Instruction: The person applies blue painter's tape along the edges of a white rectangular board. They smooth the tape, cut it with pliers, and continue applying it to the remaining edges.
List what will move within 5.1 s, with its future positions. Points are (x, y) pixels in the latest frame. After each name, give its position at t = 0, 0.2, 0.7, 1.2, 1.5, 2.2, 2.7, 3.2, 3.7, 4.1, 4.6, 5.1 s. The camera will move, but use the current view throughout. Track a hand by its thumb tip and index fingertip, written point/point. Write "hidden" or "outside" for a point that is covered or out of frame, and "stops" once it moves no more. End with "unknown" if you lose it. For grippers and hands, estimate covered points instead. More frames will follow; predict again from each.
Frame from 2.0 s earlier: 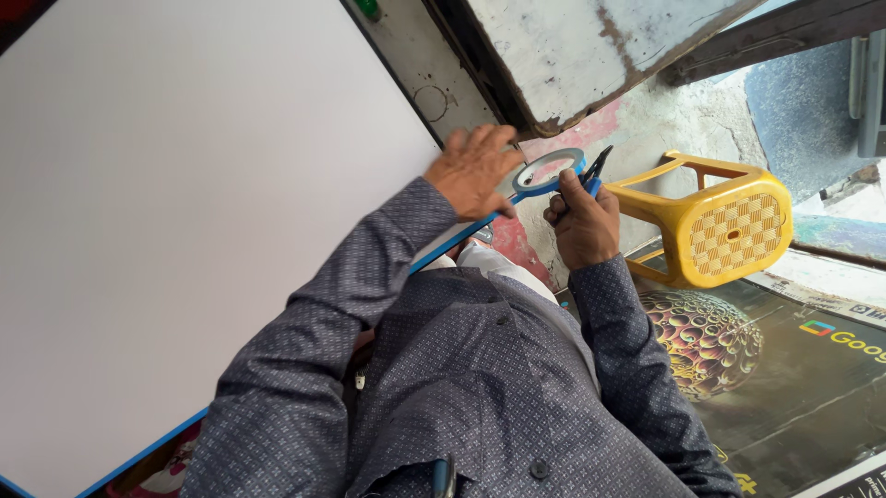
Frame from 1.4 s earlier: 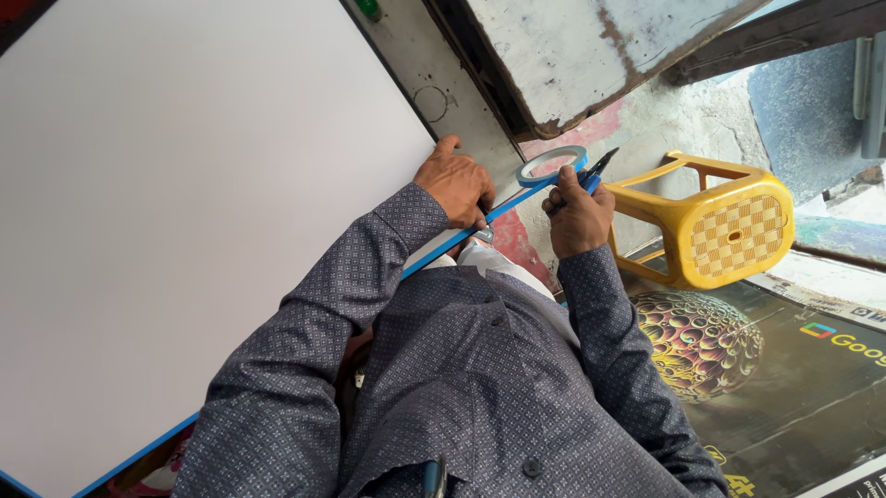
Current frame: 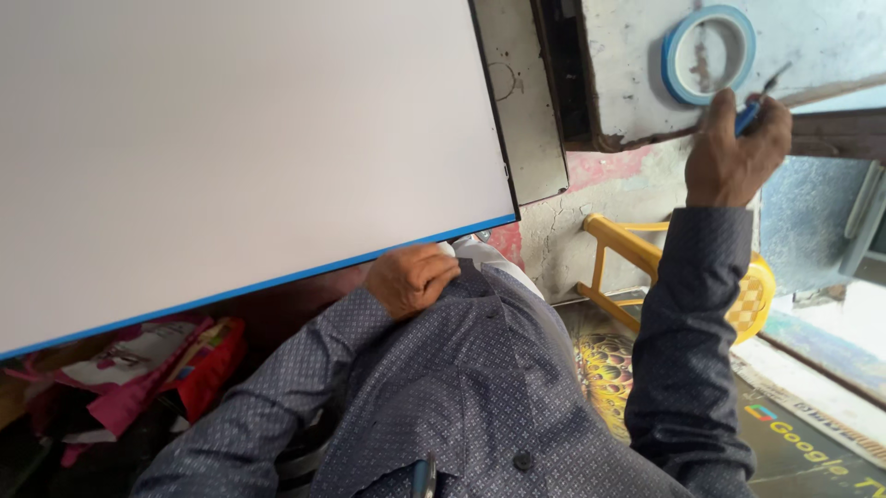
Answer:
blue tape roll: (709, 55) (680, 39) stops
blue-handled cutting pliers: (756, 105) (674, 112) (643, 47) stops
left hand: (456, 275)/(454, 269) (460, 263)/(459, 274) (445, 213)/(457, 213) (404, 228)/(425, 225) (400, 216)/(418, 214) (384, 207)/(389, 195) (287, 229)/(278, 212) (292, 246)/(295, 225) (254, 297)/(246, 281) (257, 323)/(258, 306) (188, 342)/(179, 325) (153, 313)/(143, 292)
right hand: (732, 98)/(747, 99) (650, 116)/(673, 92) (596, 43)/(614, 17) (477, 205)/(479, 200) (442, 204)/(447, 198) (302, 205)/(309, 200) (245, 208)/(252, 202) (200, 243)/(207, 237) (190, 294)/(195, 287) (143, 326)/(149, 322) (140, 338)/(148, 333) (164, 318)/(175, 310)

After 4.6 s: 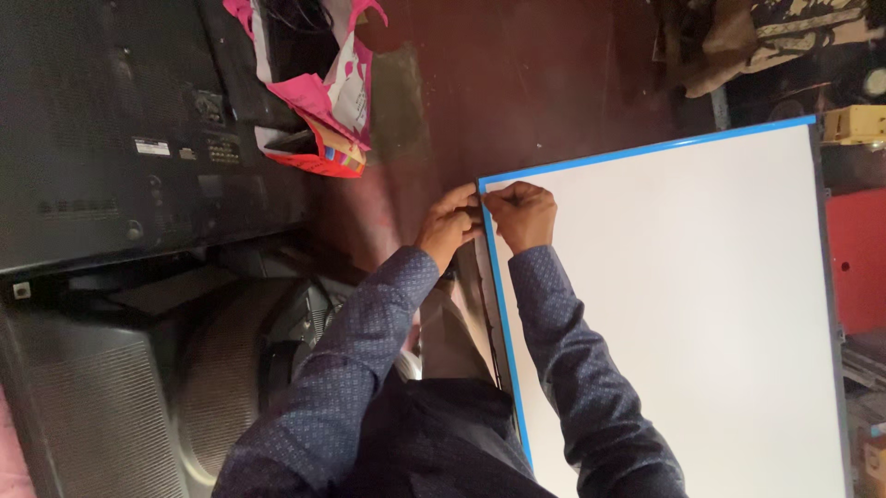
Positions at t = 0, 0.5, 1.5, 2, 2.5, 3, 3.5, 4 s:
left hand: (465, 224)/(473, 190) (501, 176)/(517, 141) (579, 330)/(570, 299) (581, 351)/(586, 328) (625, 439)/(626, 431) (626, 449)/(625, 439) (612, 463)/(583, 471) outside
right hand: (488, 192)/(492, 198) (524, 240)/(534, 254) (600, 385)/(601, 394) (635, 494)/outside outside outside outside outside

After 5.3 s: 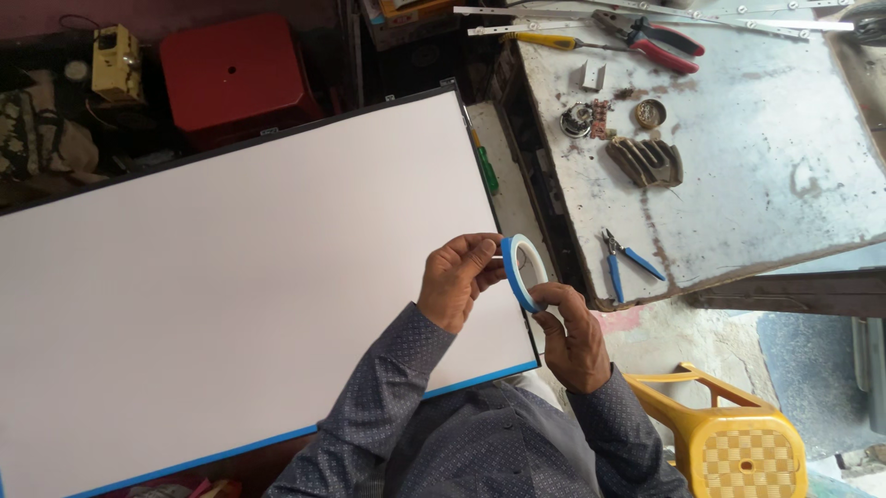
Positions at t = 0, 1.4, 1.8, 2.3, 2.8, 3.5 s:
blue tape roll: (525, 273) (515, 215) (500, 209) (501, 207) (500, 205) (507, 208)
left hand: (488, 244)/(501, 241) (454, 113)/(451, 121) (447, 102)/(445, 102) (448, 98)/(444, 101) (449, 98)/(445, 100) (450, 101)/(444, 90)
right hand: (540, 312)/(535, 298) (513, 210)/(518, 206) (491, 197)/(499, 182) (491, 196)/(500, 190) (490, 195)/(500, 191) (497, 198)/(507, 197)

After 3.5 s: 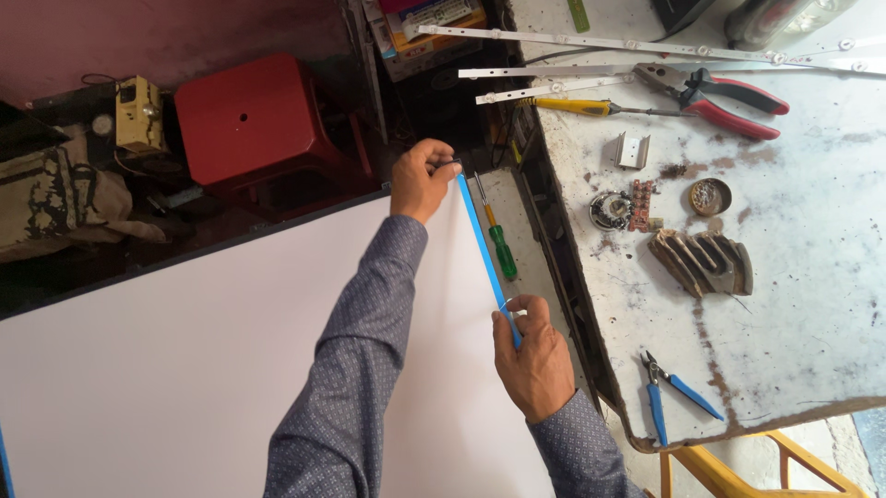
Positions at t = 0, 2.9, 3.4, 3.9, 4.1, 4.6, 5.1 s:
blue tape roll: (515, 322) outside outside outside outside outside outside
right hand: (500, 316)/(515, 309) outside outside outside outside outside outside

